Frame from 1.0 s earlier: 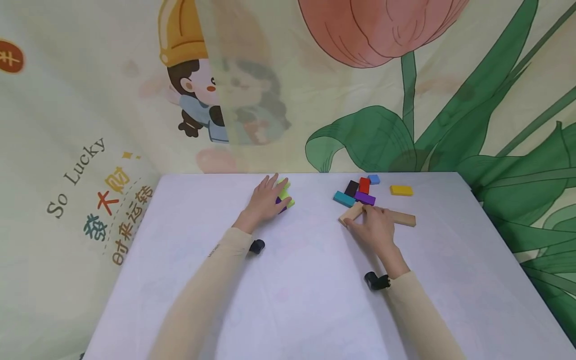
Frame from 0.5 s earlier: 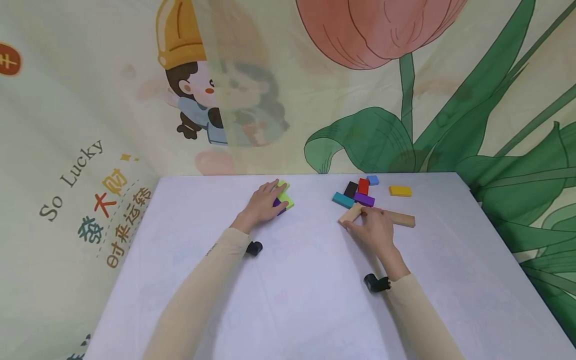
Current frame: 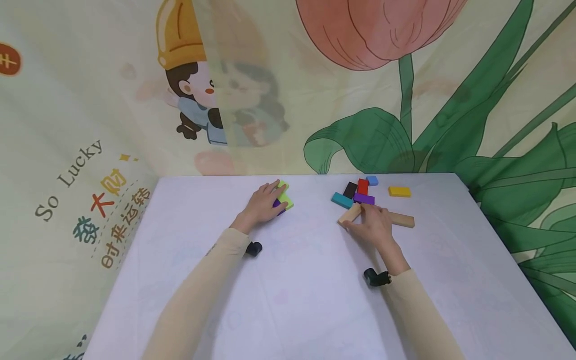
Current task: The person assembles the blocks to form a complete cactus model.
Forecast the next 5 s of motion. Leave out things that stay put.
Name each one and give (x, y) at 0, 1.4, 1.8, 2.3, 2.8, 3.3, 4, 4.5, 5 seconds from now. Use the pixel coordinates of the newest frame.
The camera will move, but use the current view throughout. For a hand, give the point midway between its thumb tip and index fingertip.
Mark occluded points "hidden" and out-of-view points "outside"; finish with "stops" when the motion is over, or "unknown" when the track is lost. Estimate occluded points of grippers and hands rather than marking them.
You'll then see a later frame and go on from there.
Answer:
light wooden long block: (350, 215) (318, 288) (307, 291) stops
right hand: (352, 215) (315, 274) (305, 276) (304, 278) (328, 237) (368, 213) (392, 213) (392, 215) (391, 219)

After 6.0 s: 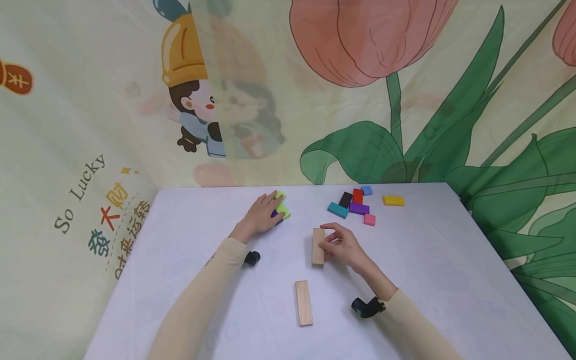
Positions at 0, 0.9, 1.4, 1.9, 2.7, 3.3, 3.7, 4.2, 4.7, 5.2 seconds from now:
darker wooden long block: (318, 246) (301, 262) stops
right hand: (318, 236) (299, 252) (301, 253) (298, 275) (298, 280) (298, 298) (298, 299) (298, 271) (298, 273) (296, 277)

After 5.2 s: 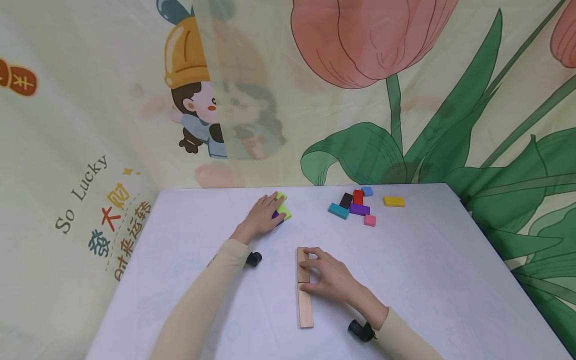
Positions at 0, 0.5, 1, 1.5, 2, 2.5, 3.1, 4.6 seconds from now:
small pink square block: (370, 220) (370, 220) (370, 220) (370, 220) (369, 220) (369, 219) (369, 220) (327, 222)
right hand: (297, 277) (297, 278) (297, 277) (345, 224) (369, 217) (369, 218) (370, 218) (327, 219)

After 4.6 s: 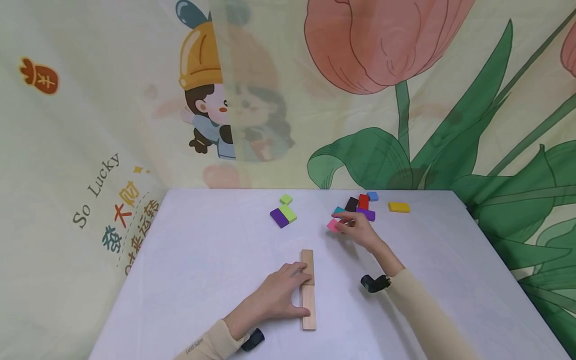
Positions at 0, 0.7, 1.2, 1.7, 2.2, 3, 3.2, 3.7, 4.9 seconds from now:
small pink square block: (333, 225) (306, 240) stops
teal rectangular block: (338, 211) (338, 211) (338, 211) (338, 211) (338, 211) (338, 211) (338, 211) (341, 213) (309, 221)
left hand: (310, 296) (310, 296) (309, 292) (308, 276) stops
right hand: (333, 222) (306, 236) (305, 239) (305, 240) (306, 240) (306, 241) (306, 240) (344, 213) (310, 216)

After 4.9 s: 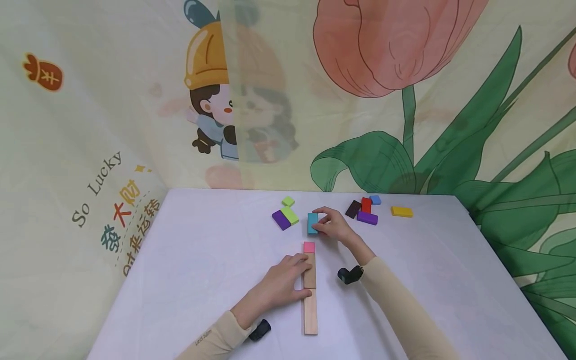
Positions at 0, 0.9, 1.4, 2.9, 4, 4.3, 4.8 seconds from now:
purple rectangular block: (367, 217) (367, 217) (367, 217) (347, 215) (309, 214) stops
right hand: (312, 219) (309, 227) (308, 229) (346, 210) (310, 210) stops

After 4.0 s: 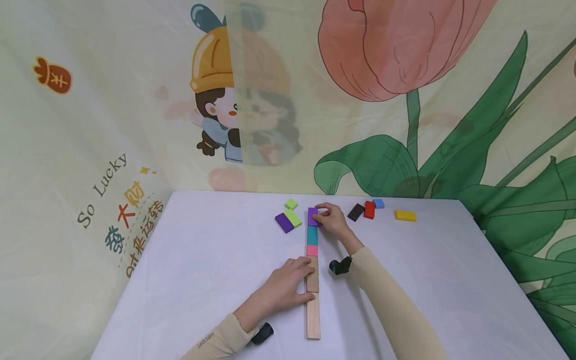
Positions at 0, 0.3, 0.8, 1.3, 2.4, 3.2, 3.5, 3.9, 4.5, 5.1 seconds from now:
small blue square block: (379, 203) (379, 203) (379, 203) (379, 203) (378, 203) (362, 194) (331, 196) (313, 199) (312, 204) (311, 205)
right hand: (313, 212) (313, 213) (314, 213) (344, 204) (380, 205) (359, 195) (328, 198) (311, 201) stops

